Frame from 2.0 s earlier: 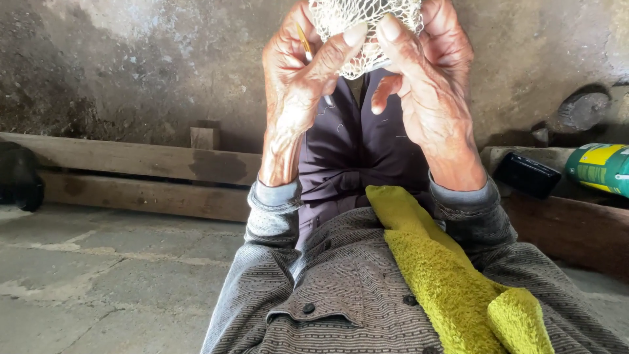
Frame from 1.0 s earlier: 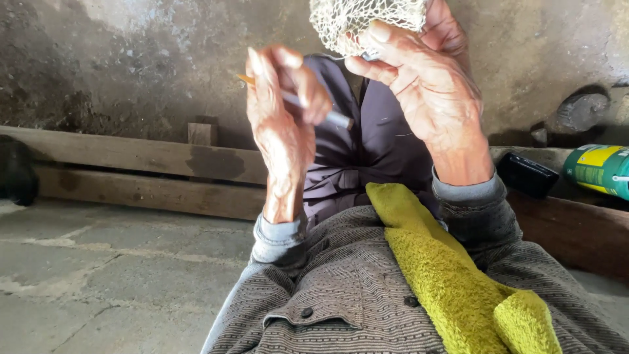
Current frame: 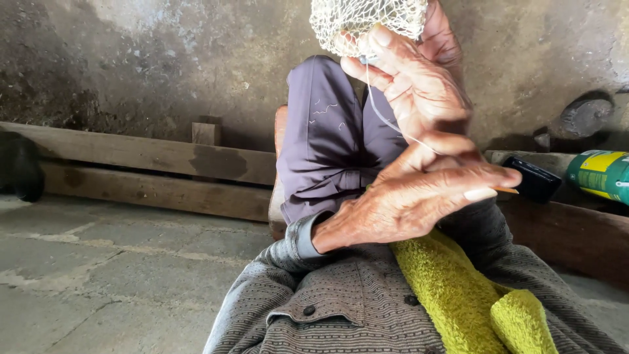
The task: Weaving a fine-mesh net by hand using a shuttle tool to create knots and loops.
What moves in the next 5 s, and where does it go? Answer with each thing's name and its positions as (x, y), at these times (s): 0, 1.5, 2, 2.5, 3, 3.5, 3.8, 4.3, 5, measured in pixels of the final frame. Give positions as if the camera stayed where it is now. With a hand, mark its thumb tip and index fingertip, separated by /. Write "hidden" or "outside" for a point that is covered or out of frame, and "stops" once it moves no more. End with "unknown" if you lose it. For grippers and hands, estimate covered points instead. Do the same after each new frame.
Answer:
white fine-mesh net: (364, 20) (381, 10) (375, 15) (372, 18) (377, 19) (373, 13) (375, 14) (374, 13) (390, 11)
netting shuttle with orange tip: (503, 189) (426, 200) (444, 190) (324, 109) (353, 85) (445, 174) (492, 142) (505, 126) (326, 85)
small blue mesh gauge stick: (367, 59) (384, 50) (378, 55) (382, 57) (386, 59) (380, 51) (390, 53) (397, 40) (410, 42)
left hand: (480, 203)/(497, 166) (423, 199)/(428, 180) (423, 197)/(450, 175) (326, 126)/(335, 102) (345, 104)/(348, 81) (362, 218)/(459, 135) (483, 160)/(504, 129) (496, 143)/(515, 117) (328, 100)/(330, 94)
right hand: (382, 37)/outside (396, 23)/outside (391, 34)/outside (393, 34)/(412, 3) (399, 32)/outside (406, 37)/(431, 7) (410, 40)/(424, 19) (409, 44)/(409, 32) (429, 41)/(425, 37)

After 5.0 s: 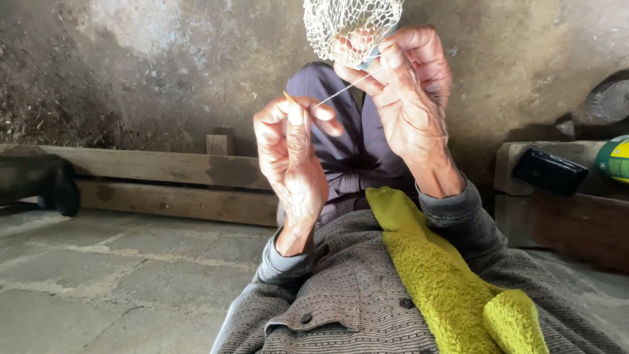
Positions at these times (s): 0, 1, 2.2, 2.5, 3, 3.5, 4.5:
white fine-mesh net: (351, 27) (349, 24) (347, 23) (349, 22) (338, 18) (337, 19) (339, 14)
netting shuttle with orange tip: (293, 103) (343, 73) (308, 84) (307, 80) (254, 84) (247, 66) hidden
small blue mesh gauge stick: (374, 53) (365, 59) (367, 70) (367, 67) (362, 69) hidden hidden
left hand: (296, 116)/(298, 111) (339, 84)/(340, 75) (339, 75)/(344, 71) (338, 68)/(343, 66) (341, 74)/(354, 62) (333, 65)/(338, 53) (363, 79)/(374, 63)
right hand: (392, 51)/(389, 47) (389, 48)/(386, 43) (384, 54)/(378, 52) (384, 48)/(376, 50) (375, 55)/(371, 50) (373, 60)/(369, 57) (376, 64)/(371, 52)

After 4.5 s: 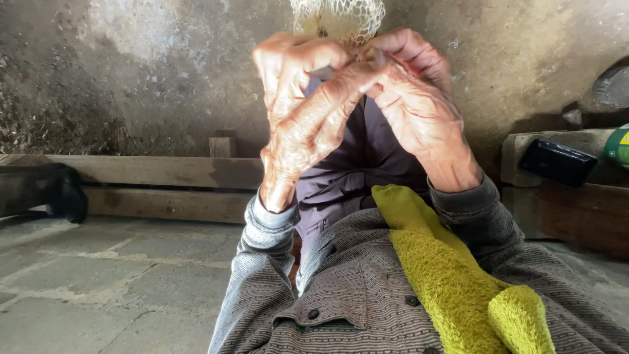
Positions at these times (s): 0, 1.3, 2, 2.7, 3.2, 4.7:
white fine-mesh net: (339, 16) (356, 21) (358, 29) (388, 25) (396, 23) (351, 38)
netting shuttle with orange tip: hidden (323, 122) (284, 102) (260, 107) (273, 93) (351, 104)
left hand: (366, 82)/(377, 65) (278, 82)/(263, 69) (121, 163)/(205, 156) (158, 103)/(179, 89) (195, 101)/(235, 98) (342, 39)/(329, 27)
right hand: (378, 65)/(372, 53) (381, 56)/(382, 46) (395, 68)/(400, 57) (422, 52)/(423, 44) (430, 47)/(433, 37) (418, 83)/(404, 58)

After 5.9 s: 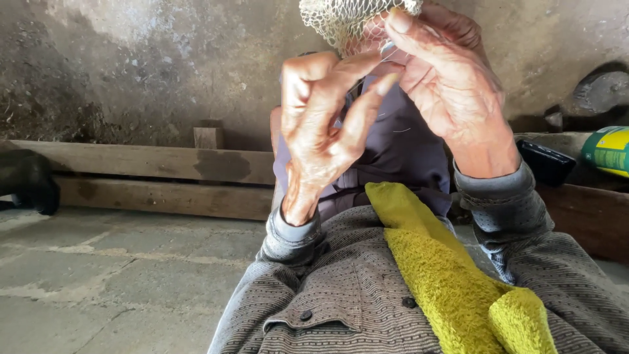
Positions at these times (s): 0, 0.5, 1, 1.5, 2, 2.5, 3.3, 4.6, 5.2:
white fine-mesh net: (354, 19) (356, 20) (357, 20) (356, 16) (357, 22) (357, 30) (365, 39) (362, 36) (355, 33)
small blue mesh gauge stick: (387, 47) (392, 47) (392, 46) (392, 45) (403, 21) (411, 28) (423, 39) (413, 26) hidden
left hand: (379, 82)/(365, 55) (371, 82)/(366, 64) (364, 75)/(360, 69) (370, 64)/(369, 57) (355, 69)/(354, 68) (354, 78)/(354, 79) (382, 101)/(380, 102) (347, 94)/(340, 87) (388, 99)/(368, 84)
right hand: (394, 20)/(386, 19) (394, 15)/(387, 22) (401, 7)/(386, 13) (401, 11)/(386, 14) (382, 26)/(381, 13) (381, 42)/(379, 22) (398, 41)/(409, 0) (391, 28)/(389, 11) (380, 36)/(395, 28)

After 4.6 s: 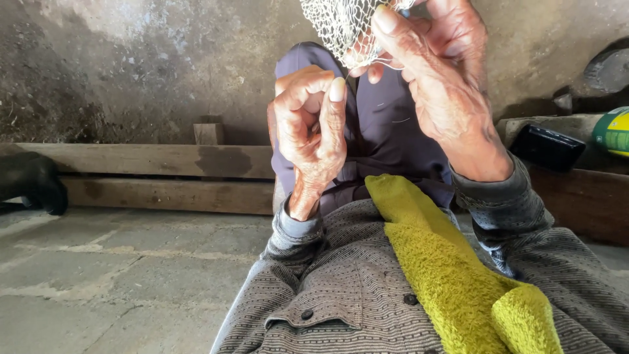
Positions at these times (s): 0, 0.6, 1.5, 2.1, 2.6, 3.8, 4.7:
white fine-mesh net: (350, 26) (342, 22) (332, 26) (344, 18) (336, 21) (354, 27) (349, 33)
left hand: (337, 88)/(329, 81) (380, 91)/(359, 77) (364, 90)/(349, 101) (338, 98)/(329, 95) (327, 95)/(316, 104) (375, 109)/(368, 90) (362, 105)/(368, 102)
right hand: (380, 15)/outside (367, 25)/(384, 15) (357, 45)/(373, 47) (358, 44)/(385, 37) (360, 40)/(379, 31) (377, 30)/(396, 24) (375, 27)/(390, 24)

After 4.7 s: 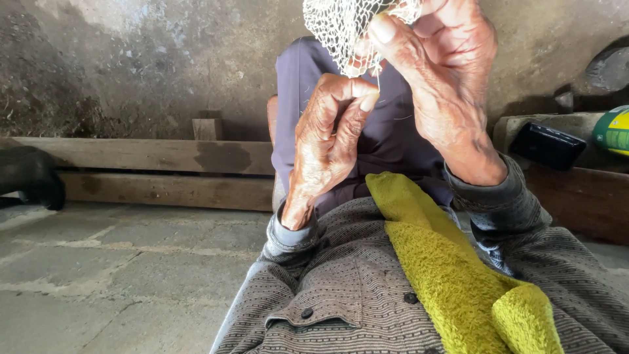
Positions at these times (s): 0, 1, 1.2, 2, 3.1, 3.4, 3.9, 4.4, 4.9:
white fine-mesh net: (350, 28) (350, 41) (350, 42) (353, 42) (354, 45) (348, 38) (356, 15) (331, 16) (332, 21)
netting shuttle with orange tip: hidden hidden hidden hidden hidden hidden (358, 143) (346, 131) (345, 112)
left hand: (362, 103)/(369, 99) (366, 103)/(369, 104) (368, 102)/(371, 106) (374, 101)/(372, 89) (422, 200)/(442, 181) (420, 201)/(443, 179) (324, 64)/(334, 38) (349, 76)/(337, 76) (333, 50)/(320, 34)
right hand: (377, 22)/(393, 19) (369, 64)/(368, 39) (382, 74)/(409, 25) (364, 86)/(389, 33) (376, 87)/(401, 38) (370, 79)/(378, 25) (377, 53)/(405, 38) (373, 36)/(404, 20) (370, 26)/outside

